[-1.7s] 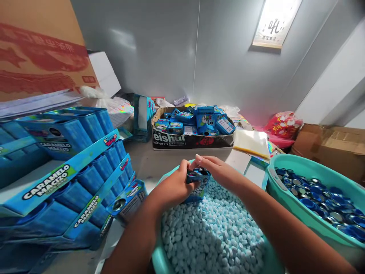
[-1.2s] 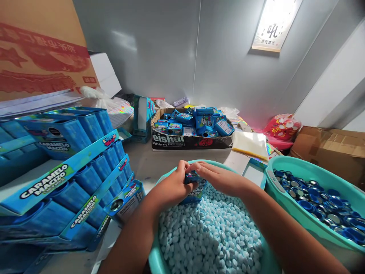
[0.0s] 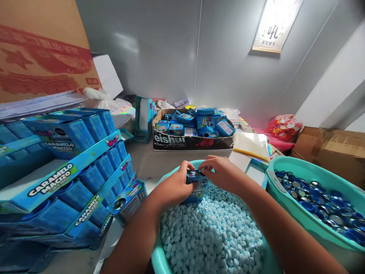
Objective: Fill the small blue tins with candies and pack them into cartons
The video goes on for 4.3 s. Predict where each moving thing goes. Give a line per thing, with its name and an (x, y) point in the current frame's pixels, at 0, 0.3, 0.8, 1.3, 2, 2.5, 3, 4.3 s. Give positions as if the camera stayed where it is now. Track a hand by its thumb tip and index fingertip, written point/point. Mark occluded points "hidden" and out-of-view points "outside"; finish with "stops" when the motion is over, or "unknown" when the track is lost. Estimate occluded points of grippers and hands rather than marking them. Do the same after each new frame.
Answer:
small blue candy tin: (196, 186) (196, 188) (196, 187) (187, 169) (186, 168) (189, 173) (190, 174) (199, 186)
left hand: (198, 183)/(194, 173) (199, 183)/(194, 173) (199, 183)/(195, 172) (191, 168)/(182, 156) (190, 165)/(181, 154) (193, 171)/(186, 157) (194, 173)/(187, 158) (203, 190)/(204, 174)
right hand: (205, 170)/(200, 175) (202, 172)/(202, 176) (202, 166)/(200, 171) (196, 190)/(198, 183) (185, 207)/(199, 205) (192, 247)/(186, 207) (193, 229)/(183, 207) (197, 165)/(200, 162)

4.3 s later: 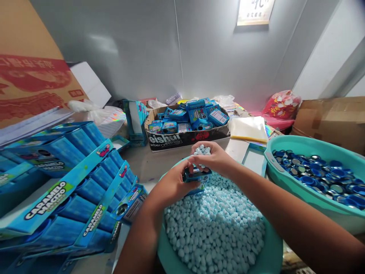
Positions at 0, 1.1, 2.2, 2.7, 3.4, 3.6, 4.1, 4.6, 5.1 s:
small blue candy tin: (196, 180) (196, 186) (193, 180) (191, 177) (190, 178) (190, 175) (187, 172) (132, 165) (158, 169)
left hand: (200, 183)/(199, 167) (199, 187)/(192, 180) (197, 181)/(186, 175) (194, 175)/(183, 169) (193, 175)/(183, 169) (193, 175)/(183, 170) (189, 171)/(178, 167) (136, 159)/(119, 144) (160, 172)/(158, 156)
right hand: (187, 160)/(192, 157) (189, 154)/(195, 154) (193, 146)/(200, 159) (195, 142)/(180, 153) (193, 162)/(193, 166) (193, 159)/(190, 155) (191, 152)/(193, 150) (192, 214)/(185, 189) (198, 210)/(193, 196)

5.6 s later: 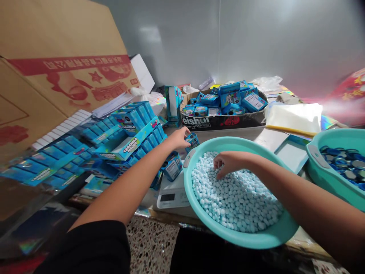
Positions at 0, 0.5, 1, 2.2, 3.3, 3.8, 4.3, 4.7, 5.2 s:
small blue candy tin: (172, 167) (172, 167) (182, 150) (199, 152) (169, 169) stops
left hand: (190, 146)/(190, 136) (172, 168)/(162, 152) (181, 160)/(183, 145) (196, 160)/(205, 149) (157, 187)/(153, 181) (138, 194)/(135, 196) (140, 192)/(137, 194) (143, 192)/(140, 193) (145, 194)/(145, 193)
right hand: (217, 180)/(216, 171) (209, 152)/(214, 157) (214, 132)/(204, 145) (208, 142)/(202, 147) (215, 176)/(213, 170) (218, 173)/(221, 174) unknown

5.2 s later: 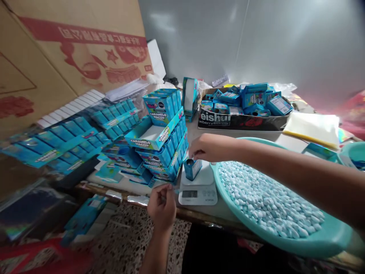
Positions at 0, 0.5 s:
left hand: (169, 186)/(169, 186) (180, 183)/(179, 177)
right hand: (194, 157)/(192, 161) (229, 154)/(225, 159)

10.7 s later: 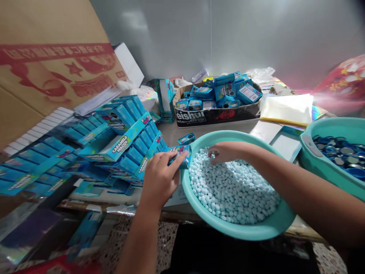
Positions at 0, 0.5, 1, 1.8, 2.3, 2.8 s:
small blue candy tin: (180, 158) (176, 158) (167, 164) stops
left hand: (176, 167)/(187, 151) (173, 170)/(187, 156) (171, 172)/(158, 155) (122, 174)/(113, 163) (164, 171)/(149, 154) (170, 170)/(157, 156)

